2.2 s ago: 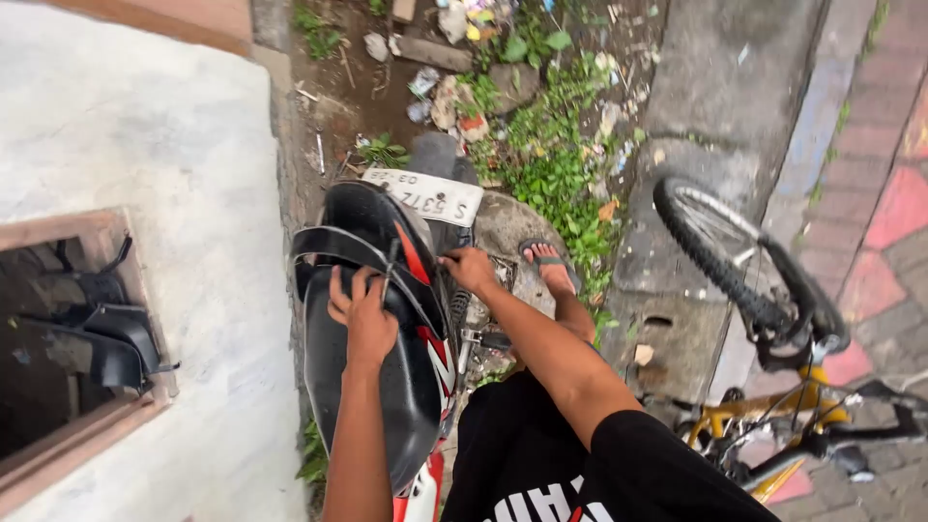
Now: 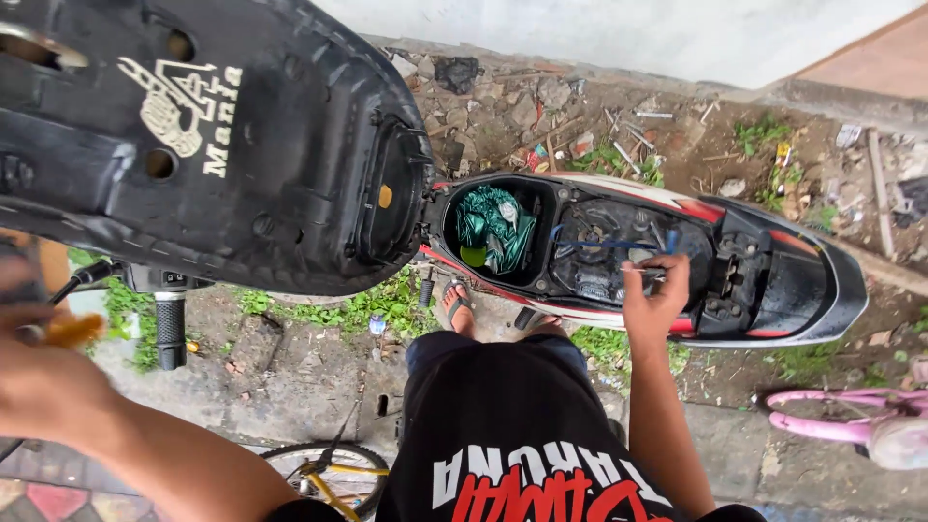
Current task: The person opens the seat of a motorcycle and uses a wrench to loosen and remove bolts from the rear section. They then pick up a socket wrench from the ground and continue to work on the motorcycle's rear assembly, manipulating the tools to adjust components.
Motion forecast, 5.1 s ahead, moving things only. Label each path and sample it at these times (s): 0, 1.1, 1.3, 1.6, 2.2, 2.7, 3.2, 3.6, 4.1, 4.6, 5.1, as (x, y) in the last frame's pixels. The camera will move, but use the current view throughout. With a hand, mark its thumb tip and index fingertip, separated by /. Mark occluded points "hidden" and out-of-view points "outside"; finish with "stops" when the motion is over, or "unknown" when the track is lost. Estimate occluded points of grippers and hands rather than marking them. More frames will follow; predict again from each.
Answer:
key with blue lanyard: (635, 254) (323, 289) (365, 266) (326, 291) (334, 169) (378, 97) outside outside outside outside (308, 7)
yellow-handled screwdriver: (65, 331) (255, 332) (253, 329) (264, 339) (250, 367) (207, 334) hidden hidden hidden hidden hidden
left hand: (44, 335)/(46, 296) (274, 309)/(279, 285) (279, 306)/(275, 285) (282, 315)/(279, 297) (264, 334)/(271, 322) (225, 322)/(235, 300) (203, 290)/(189, 268) (190, 292)/(177, 266) (195, 300)/(186, 280) (202, 301)/(195, 282) (207, 291)/(185, 276)
right hand: (626, 261)/(646, 266) (486, 219)/(485, 229) (502, 199)/(502, 213) (474, 206)/(475, 204) (443, 97)/(434, 91) (456, 32)/(463, 32) outside outside outside outside (406, 107)/(415, 112)

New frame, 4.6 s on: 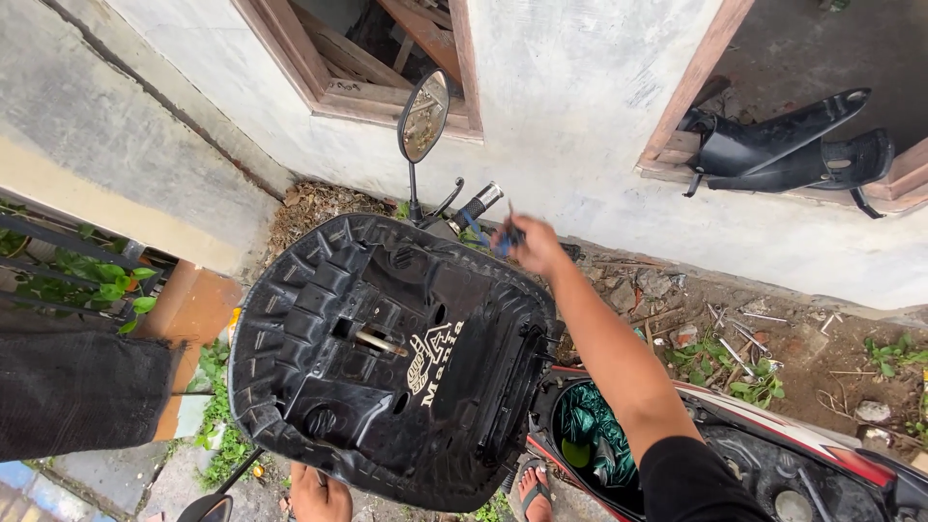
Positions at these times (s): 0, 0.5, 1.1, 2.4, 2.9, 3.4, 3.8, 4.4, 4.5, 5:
key with blue lanyard: (500, 236) (482, 238) hidden hidden hidden hidden hidden (451, 210) stops
yellow-handled screwdriver: hidden hidden (354, 441) outside outside outside outside outside outside outside
left hand: (329, 465)/(327, 443) (336, 456)/(320, 436) (354, 471)/(357, 430) outside outside outside outside outside outside outside
right hand: (513, 218)/(502, 227) (529, 298)/(534, 300) (597, 457)/(588, 449) outside outside outside outside outside outside outside

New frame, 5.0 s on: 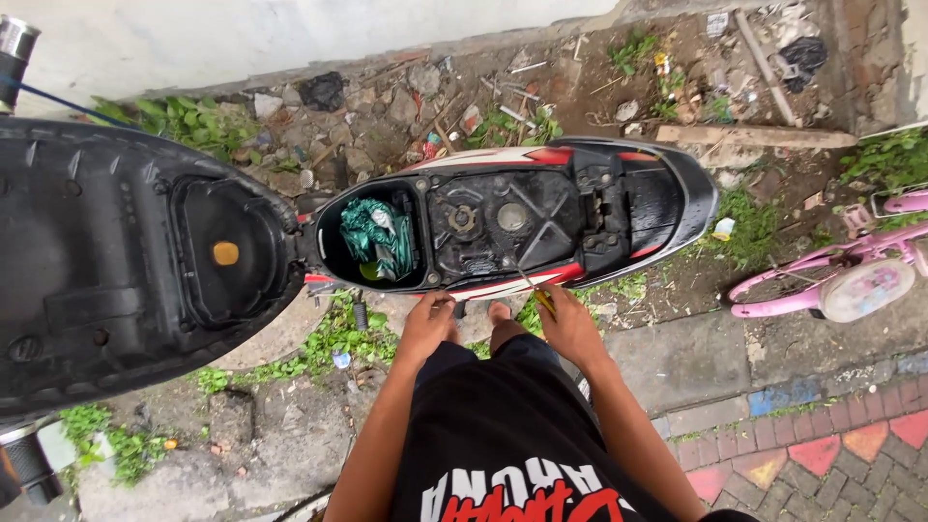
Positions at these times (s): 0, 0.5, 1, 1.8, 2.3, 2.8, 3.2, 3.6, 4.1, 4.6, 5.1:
yellow-handled screwdriver: (535, 290) (523, 297) (536, 286) (511, 308) (516, 313) (504, 300) (513, 306) (491, 294) (506, 258) (575, 244) (602, 250)
left hand: (450, 304)/(452, 298) (412, 328)/(410, 326) (392, 331)/(391, 328) (446, 286)/(445, 282) (444, 282)/(438, 277) (433, 273)/(433, 278) (434, 275)/(430, 279) (440, 274)/(450, 274) (513, 238)/(528, 242) (575, 230)/(581, 227) (645, 242)/(649, 238)
right hand: (542, 307)/(540, 287) (532, 318)/(533, 297) (546, 305)/(545, 284) (520, 322)/(522, 302) (528, 329)/(532, 310) (519, 320)/(521, 299) (523, 320)/(526, 302) (502, 320)/(496, 300) (543, 280)/(536, 265) (623, 240)/(607, 227) (639, 258)/(640, 264)

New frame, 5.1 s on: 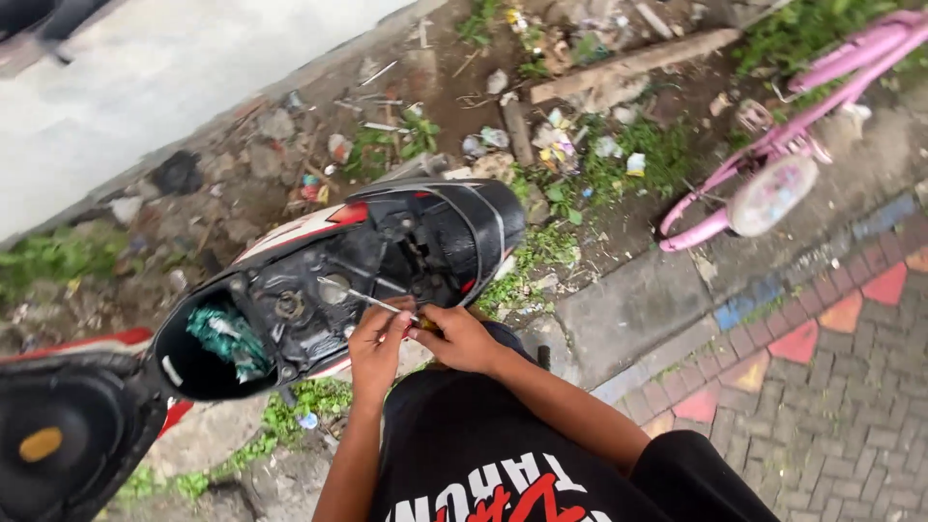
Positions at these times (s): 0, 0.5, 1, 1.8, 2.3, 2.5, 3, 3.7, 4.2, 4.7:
yellow-handled screwdriver: (400, 312) (555, 239) (583, 129) (512, 103) (490, 76) (470, 84) (383, 50) (346, 126) stops
left hand: (409, 311)/(414, 305) (510, 243)/(498, 223) (481, 189)/(450, 204) (442, 166)/(428, 212) (441, 159)/(446, 200) (438, 157)/(448, 195) (422, 168)/(448, 193) (366, 72)/(360, 95) (420, 88)/(422, 92) (422, 107)/(425, 108)
right hand: (414, 326)/(422, 328) (561, 260)/(562, 275) (642, 136)/(640, 140) (616, 53)/(595, 50) (528, 33)/(516, 41) (498, 51)/(483, 52) (373, 8)/(365, 14) (381, 25)/(381, 20) (390, 68)/(392, 70) (388, 64)/(389, 62)

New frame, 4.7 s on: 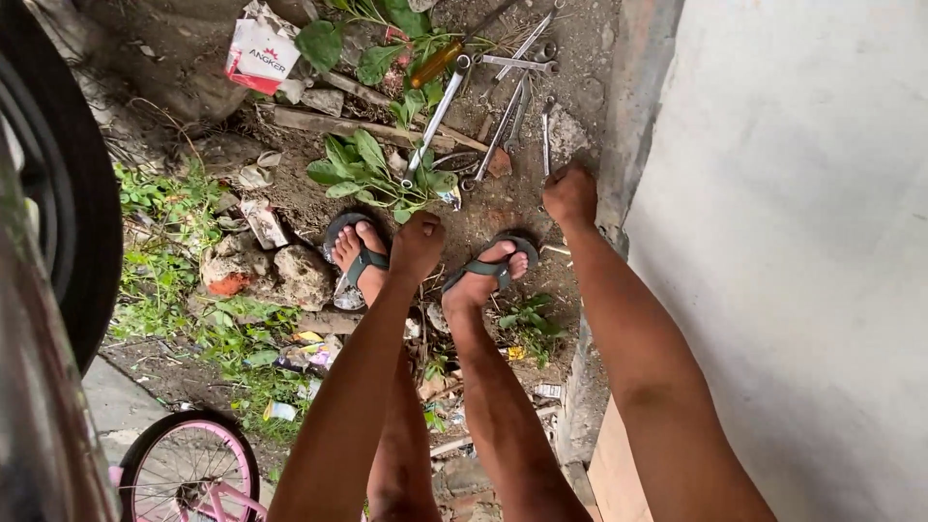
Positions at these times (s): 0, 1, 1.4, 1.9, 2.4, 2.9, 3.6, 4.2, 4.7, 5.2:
long offset ring wrench: (436, 119) (436, 119) (436, 116) (451, 159) (557, 296) outside outside hidden hidden hidden
left hand: (439, 224)/(439, 220) (436, 228)/(437, 224) (414, 237)/(414, 234) (423, 246)/(426, 243) (481, 323)/(483, 298) (475, 502)/(468, 460) outside unknown
right hand: (551, 183)/(554, 183) (441, 184)/(444, 182) (422, 149)/(427, 152) (447, 188)/(446, 187) (533, 270)/(535, 271) outside unknown

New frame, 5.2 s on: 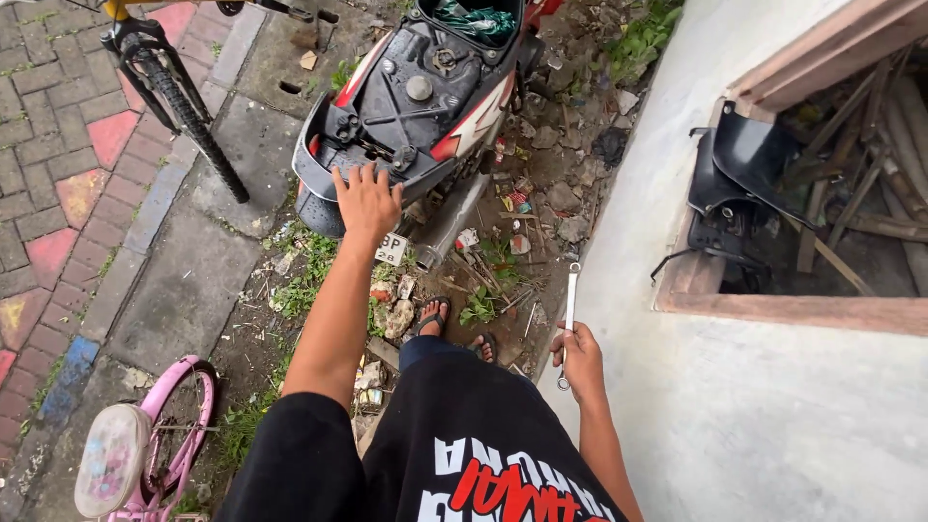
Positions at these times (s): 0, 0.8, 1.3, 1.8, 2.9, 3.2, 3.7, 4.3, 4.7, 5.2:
long offset ring wrench: (568, 319) (599, 347) (594, 351) (596, 351) (581, 341) (557, 330) (519, 260) (441, 177) (439, 155) (383, 128)
left hand: (403, 188)/(378, 184) (403, 184)/(374, 183) (402, 183)/(374, 183) (402, 184)/(373, 184) (404, 184)/(375, 183) (411, 183)/(375, 188) (422, 182)/(382, 200) (426, 178)/(394, 200) stops
right hand: (569, 334)/(558, 328) (602, 351)/(585, 349) (597, 358)/(581, 357) (600, 362)/(583, 360) (583, 352)/(569, 350) (558, 340)/(546, 336) (521, 268)/(509, 263) (455, 189)/(448, 196) (435, 167)/(442, 169) (395, 130)/(391, 128)

